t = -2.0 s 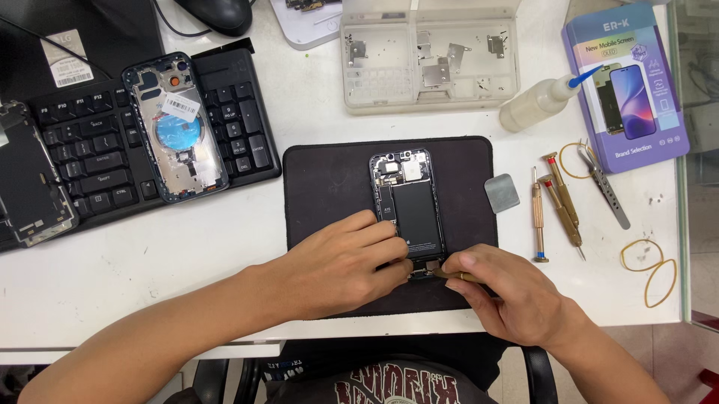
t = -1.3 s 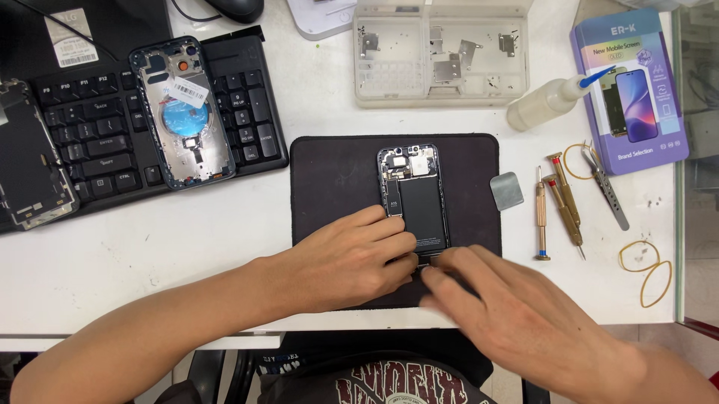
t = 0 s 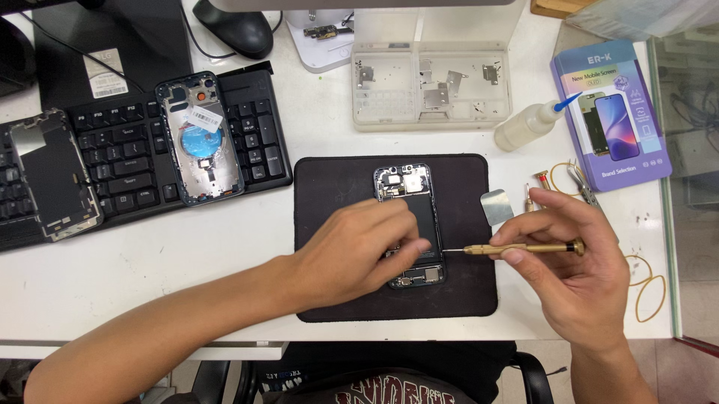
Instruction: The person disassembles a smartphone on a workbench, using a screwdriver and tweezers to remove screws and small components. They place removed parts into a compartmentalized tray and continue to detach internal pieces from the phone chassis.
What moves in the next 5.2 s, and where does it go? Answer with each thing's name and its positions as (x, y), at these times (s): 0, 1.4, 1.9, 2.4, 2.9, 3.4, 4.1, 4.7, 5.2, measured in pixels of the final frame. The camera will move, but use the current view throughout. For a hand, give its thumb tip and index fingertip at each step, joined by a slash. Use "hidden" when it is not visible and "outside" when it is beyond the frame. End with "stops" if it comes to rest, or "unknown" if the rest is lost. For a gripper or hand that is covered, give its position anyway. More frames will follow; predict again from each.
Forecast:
gold screwdriver with black cap: (517, 249) (522, 248) (511, 268) (480, 271) hidden hidden (522, 251) (524, 238) (524, 237)
left hand: (422, 251)/(404, 250) (404, 56)/(403, 46) (397, 275)/(406, 249) (407, 293)/(422, 278) (408, 292)/(420, 278) (412, 298)/(420, 278) (430, 293)/(432, 267) (425, 244)/(405, 244) (396, 39)/(403, 28)
right hand: (508, 247)/(532, 192) (514, 243)/(544, 190) (497, 268)/(540, 230) (462, 282)/(481, 245) (456, 290)/(474, 283) (449, 288)/(439, 231) (519, 246)/(536, 208) (522, 233)/(541, 204) (522, 232)/(539, 203)

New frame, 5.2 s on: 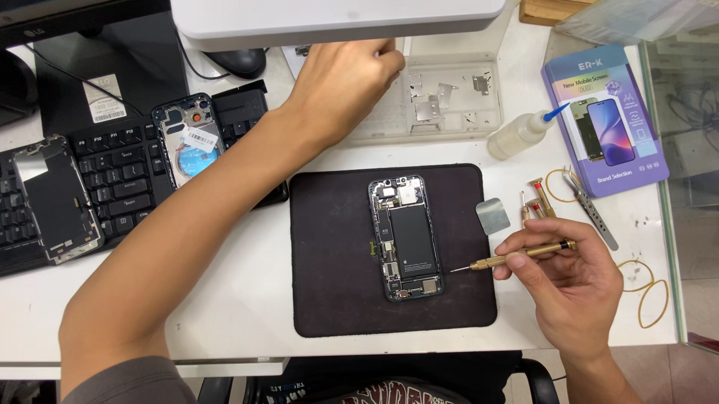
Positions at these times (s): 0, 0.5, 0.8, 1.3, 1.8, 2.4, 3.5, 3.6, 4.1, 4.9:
gold screwdriver with black cap: (517, 257) (515, 256) (517, 257) (516, 257) (517, 257) (473, 301) hidden hidden (452, 297) (513, 272)
left hand: (383, 74)/(389, 64) (381, 68)/(390, 62) (382, 78)/(388, 73) (378, 82)/(378, 81) (384, 82)/(386, 81) (396, 316)/(413, 302) (404, 311)/(404, 301) (404, 309)/(404, 299) (405, 311)/(405, 299) (429, 309)/(433, 280)
right hand: (514, 252)/(528, 223) (512, 254)/(526, 225) (514, 253)/(529, 224) (514, 254)/(528, 223) (516, 253)/(530, 224) (464, 308)/(482, 281) (486, 339)/(434, 315) (458, 326)/(434, 278) (454, 313)/(440, 255) (499, 274)/(524, 214)

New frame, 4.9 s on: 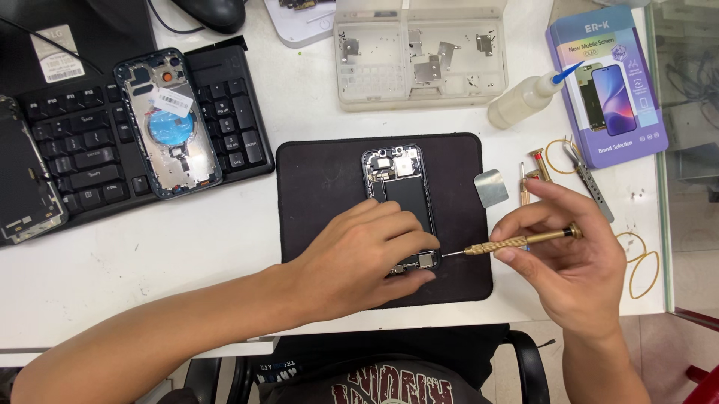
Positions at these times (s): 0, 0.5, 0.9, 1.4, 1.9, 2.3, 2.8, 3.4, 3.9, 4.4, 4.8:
gold screwdriver with black cap: (515, 242) (514, 235) (512, 235) (512, 232) (512, 228) (512, 230) (511, 230) (510, 232) (510, 236) (490, 239) (491, 239)
left hand: (428, 281)/(432, 251) (408, 200)/(390, 193) (403, 39)/(390, 31) (397, 30)/(381, 28) (386, 41)/(389, 30) (385, 38)/(385, 30) (386, 38)/(386, 34) (389, 45)/(394, 40) (395, 96)/(394, 89) (404, 281)/(405, 252) (404, 277)/(403, 260)
right hand: (499, 245)/(530, 182) (501, 238)/(534, 180) (499, 237)/(530, 182) (498, 235)/(531, 180) (499, 230)/(533, 174) (498, 233)/(532, 177) (496, 233)/(529, 175) (496, 234)/(527, 177) (498, 236)/(537, 179) (478, 243)/(508, 198) (480, 242)/(511, 197)

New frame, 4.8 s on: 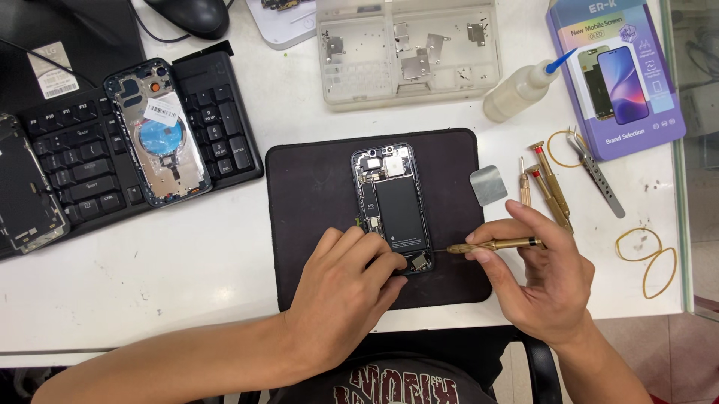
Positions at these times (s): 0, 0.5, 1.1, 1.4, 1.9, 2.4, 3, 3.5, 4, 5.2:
gold screwdriver with black cap: (491, 245) (509, 243) (500, 240) (499, 240) (471, 255) (448, 244) (445, 241) (455, 253) (413, 271) (426, 236)
small black and silver speaker module: (416, 260) (339, 222) (316, 221) (331, 213) (325, 207) stops
left hand: (402, 284)/(400, 267) (320, 237)/(310, 222) (296, 223)/(296, 215) (313, 218)/(312, 205) (376, 292)/(378, 260) (379, 293)/(383, 259) (379, 296)/(382, 260) (379, 292)/(379, 248) (373, 292)/(375, 245) (369, 292)/(373, 251)
right hand: (481, 247)/(511, 201) (498, 241)/(539, 194) (491, 239)/(522, 189) (491, 239)/(522, 191) (467, 255)/(463, 200) (446, 251)/(454, 218) (445, 240)/(446, 206) (454, 257)/(468, 232) (428, 286)/(420, 267) (421, 234)/(422, 200)

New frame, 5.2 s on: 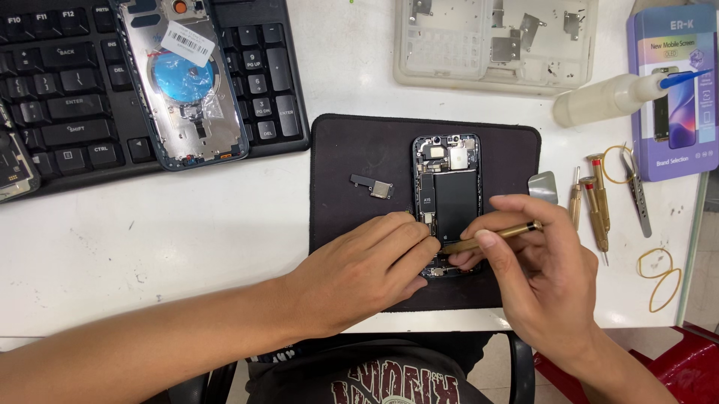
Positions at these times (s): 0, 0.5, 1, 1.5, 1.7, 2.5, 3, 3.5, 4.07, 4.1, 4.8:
gold screwdriver with black cap: (490, 238) (518, 255) (509, 278) (481, 290) (514, 289) (627, 285) (638, 263) (659, 249) stops
open phone chassis with black battery: (448, 204) (448, 204) (448, 204) (448, 204) (448, 204) (448, 204) (460, 242) (442, 259) (439, 250) (439, 249) (462, 284)
curved metal tweezers: (637, 193) (637, 193) (637, 193) (637, 193) (637, 193) (637, 193) (637, 193) (634, 196) (655, 215) (647, 217) (533, 255)
yellow rubber band: (618, 164) (618, 164) (618, 164) (618, 164) (618, 164) (618, 164) (618, 164) (618, 164) (686, 264) (691, 271) (527, 259)
left hand: (420, 292)/(435, 249) (427, 286)/(431, 245) (428, 291)/(437, 245) (431, 290)/(440, 247) (428, 291)/(437, 248) (412, 238)/(483, 219) (438, 270)/(489, 227) (443, 311)/(451, 225) (433, 292)/(442, 213) (433, 293)/(444, 212) (546, 334)/(549, 259)
right hand: (487, 236)/(498, 200) (522, 251)/(548, 222) (501, 275)/(529, 251) (470, 287)/(489, 272) (465, 292)/(485, 286) (593, 267)/(640, 223) (588, 273)/(620, 223) (657, 216)/(680, 198) (671, 233)/(687, 217) (668, 241)/(682, 227) (559, 284)/(559, 257)

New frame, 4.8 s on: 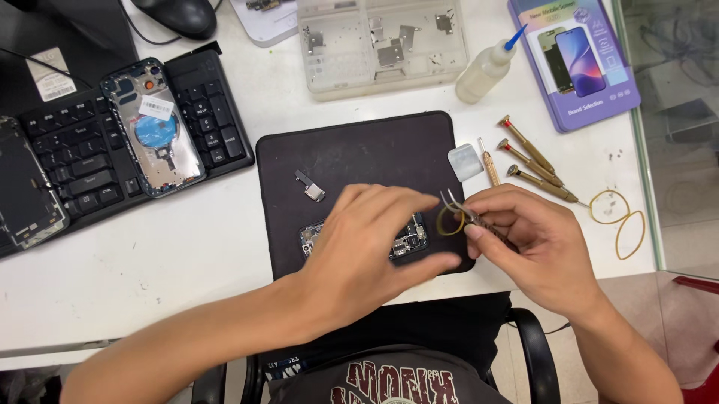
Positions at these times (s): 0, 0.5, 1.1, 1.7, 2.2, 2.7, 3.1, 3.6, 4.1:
open phone chassis with black battery: (365, 239) (365, 239) (365, 239) (375, 224) stops
curved metal tweezers: (481, 222) (519, 231) (551, 235) (456, 263) (448, 262) (449, 263) (448, 262) (426, 258) (426, 258)
yellow rubber band: (451, 220) (482, 235) (379, 166) (177, 160) stops
left hand: (448, 267)/(430, 204) (482, 234)/(478, 228) (380, 160)/(382, 151) (374, 262)/(363, 191) (387, 264)/(375, 187) stops
right hand: (474, 231)/(466, 207) (513, 240)/(498, 209) (546, 249)/(536, 218) (446, 264)/(439, 250) (431, 256)/(431, 254) (434, 258)/(432, 247) (432, 259)/(430, 248) (432, 268)/(430, 247) (429, 271)/(431, 252)

